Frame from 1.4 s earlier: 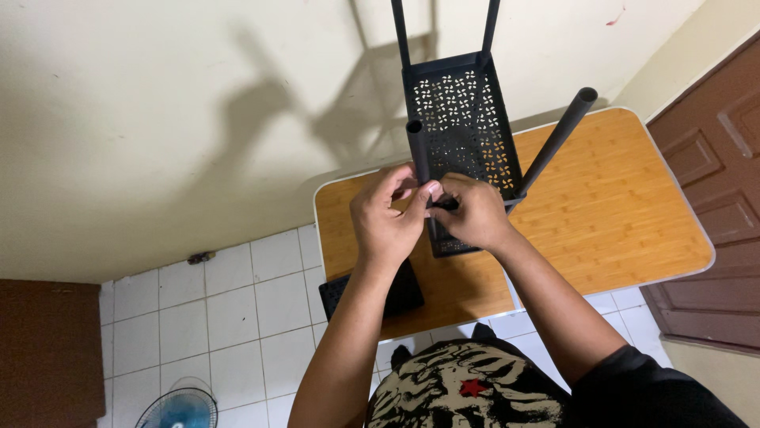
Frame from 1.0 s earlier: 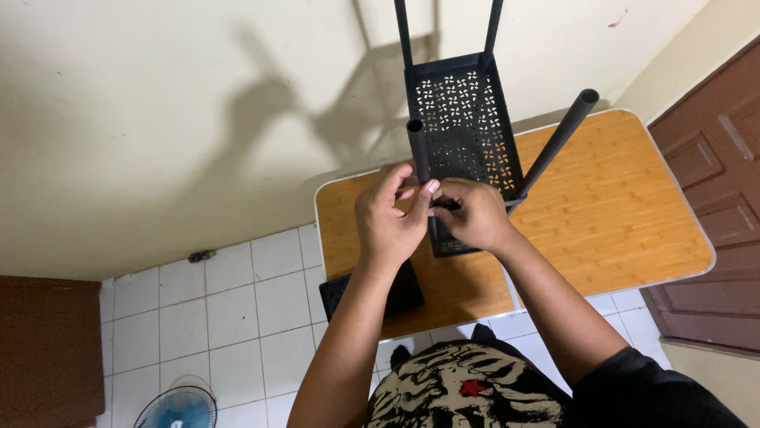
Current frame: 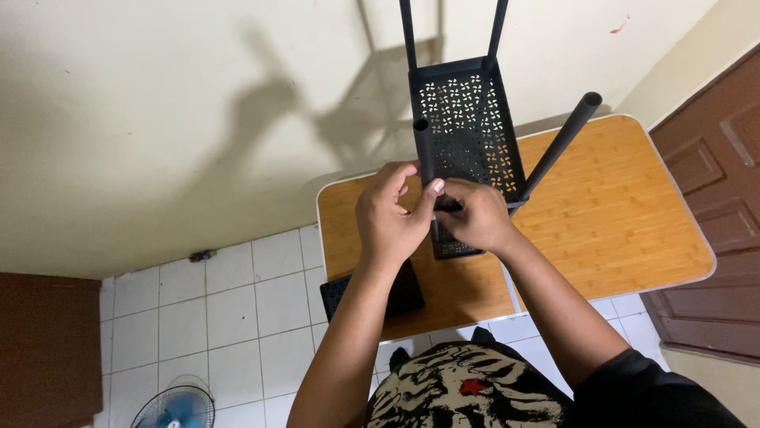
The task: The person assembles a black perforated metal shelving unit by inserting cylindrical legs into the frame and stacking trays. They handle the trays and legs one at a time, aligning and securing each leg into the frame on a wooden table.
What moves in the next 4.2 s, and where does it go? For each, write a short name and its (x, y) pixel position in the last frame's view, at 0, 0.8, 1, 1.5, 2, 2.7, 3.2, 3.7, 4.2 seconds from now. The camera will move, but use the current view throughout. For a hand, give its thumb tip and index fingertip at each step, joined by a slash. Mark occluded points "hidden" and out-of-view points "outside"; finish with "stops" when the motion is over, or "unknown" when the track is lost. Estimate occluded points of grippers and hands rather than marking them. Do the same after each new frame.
black cylindrical leg tube: (427, 166) (429, 170) (430, 170) (429, 167) (427, 171) (430, 168) (429, 168) (422, 167) (385, 182)
left hand: (440, 180)/(424, 166) (441, 185)/(426, 177) (438, 185)/(425, 175) (436, 184)/(423, 167) (441, 183)/(419, 174) (443, 185)/(427, 161) (437, 180)/(424, 160) (430, 176)/(419, 156) (384, 182)/(367, 168)

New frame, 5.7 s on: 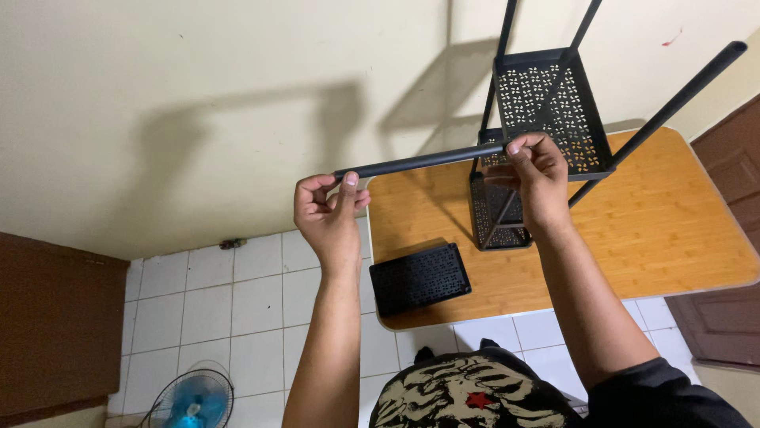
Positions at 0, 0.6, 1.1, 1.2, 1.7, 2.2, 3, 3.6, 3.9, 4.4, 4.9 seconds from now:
black cylindrical leg tube: (422, 160) (438, 150) (419, 164) (411, 167) (399, 174) (395, 186) (406, 189) (382, 221) (386, 246) (395, 267) (403, 293)
left hand: (350, 175)/(335, 181) (377, 171)/(374, 172) (359, 193)/(355, 197) (348, 197)/(343, 201) (311, 201)/(309, 203) (302, 212)/(295, 197) (336, 223)/(326, 206) (298, 255)/(291, 242) (305, 275)/(299, 263) (337, 282)/(331, 274) (354, 298)/(350, 293)
right hand: (512, 147)/(513, 147) (540, 125)/(533, 120) (514, 124)/(512, 131) (505, 130)/(502, 137) (478, 157)/(477, 159) (469, 178)/(476, 171) (479, 177)/(473, 164) (436, 219)/(432, 207) (428, 245)/(424, 234) (427, 260)/(419, 252) (424, 278)/(419, 272)

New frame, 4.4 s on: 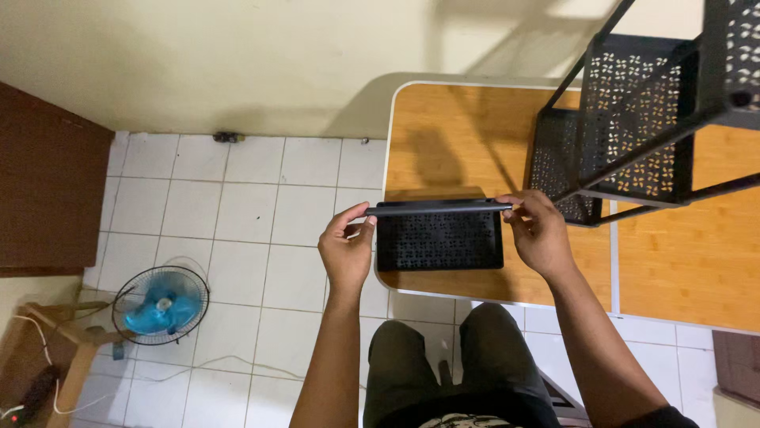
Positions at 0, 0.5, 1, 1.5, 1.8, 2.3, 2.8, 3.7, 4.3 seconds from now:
black cylindrical leg tube: (438, 208) (432, 237) (433, 245) (450, 265) (450, 265) (450, 265) (450, 265) hidden hidden
black perforated shelving unit: (647, 113) (647, 113) (647, 113) (647, 113) (647, 113) (647, 113) (647, 113) (655, 96) (647, 99)
left hand: (373, 218)/(366, 205) (382, 237)/(378, 229) (385, 245)/(383, 240) (383, 245)/(374, 230) (372, 255)/(356, 231) (346, 262)/(307, 217) (444, 234)/(420, 173) outside outside
right hand: (507, 215)/(498, 201) (478, 232)/(473, 223) (477, 242)/(473, 233) (482, 250)/(483, 233) (494, 260)/(498, 239) (610, 271)/(634, 235) outside outside outside

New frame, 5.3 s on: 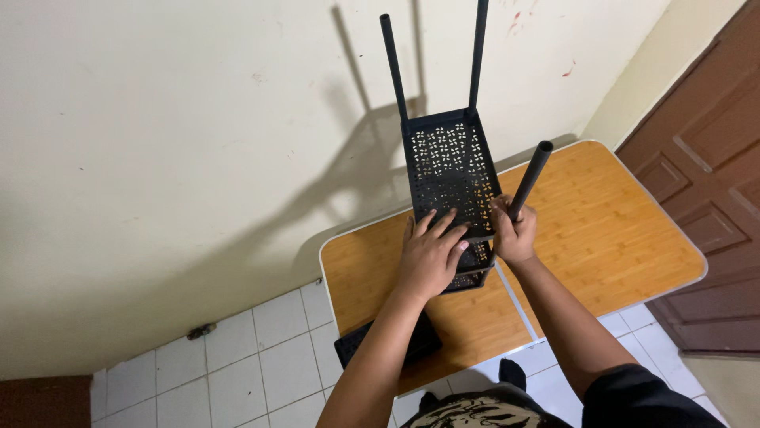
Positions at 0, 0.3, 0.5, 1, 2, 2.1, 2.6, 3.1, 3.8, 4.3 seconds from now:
black cylindrical leg tube: (528, 182) (523, 185) (521, 192) (506, 210) (487, 215) (485, 215) (478, 234) (465, 239) (479, 215) (488, 207)
black perforated shelving unit: (451, 182) (444, 184) (438, 185) (421, 197) (416, 194) (415, 195) (410, 201) (403, 206) (415, 192) (420, 191)
left hand: (466, 243)/(467, 225) (467, 230)/(460, 216) (467, 233)/(463, 218) (531, 231)/(513, 197) (517, 229)/(482, 227) (517, 228)/(481, 226) (524, 224)/(491, 249) (499, 239)/(468, 255) (523, 207)/(483, 231) (518, 216)/(484, 224)
right hand: (497, 207)/(491, 211) (493, 208)/(499, 220) (491, 211)/(509, 224) (472, 231)/(473, 233) (473, 238)/(468, 224) (471, 240)/(468, 226) (475, 236)/(475, 234) (450, 268)/(452, 250) (451, 257)/(459, 242) (459, 244)/(464, 232)

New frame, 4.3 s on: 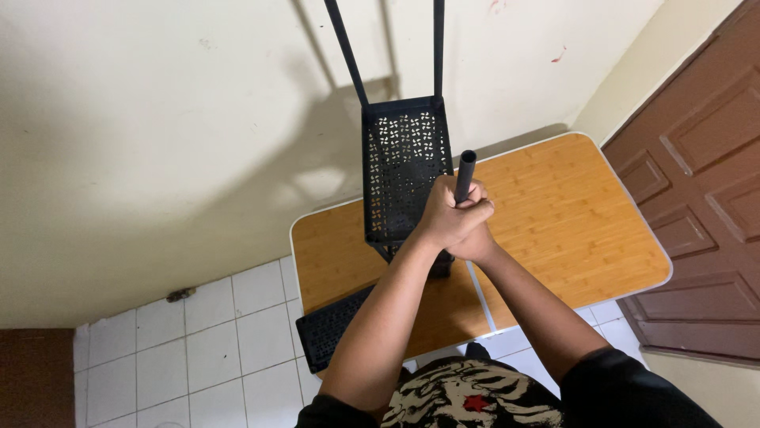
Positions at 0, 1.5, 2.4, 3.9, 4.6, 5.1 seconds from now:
black cylindrical leg tube: (462, 191) (436, 205) (449, 207) (454, 204) (451, 198) (451, 195)
black perforated shelving unit: (407, 174) (387, 186) (396, 184) (403, 179) stops
left hand: (489, 202)/(455, 208) (465, 209)/(435, 230) (474, 199)/(458, 228) (474, 215)/(448, 208) (465, 210)/(444, 211) (461, 212)/(446, 210)
right hand: (434, 227)/(440, 216) (417, 236)/(426, 227) (483, 202)/(467, 225) (440, 236)/(439, 221) (450, 232)/(447, 223) (448, 230)/(446, 214)

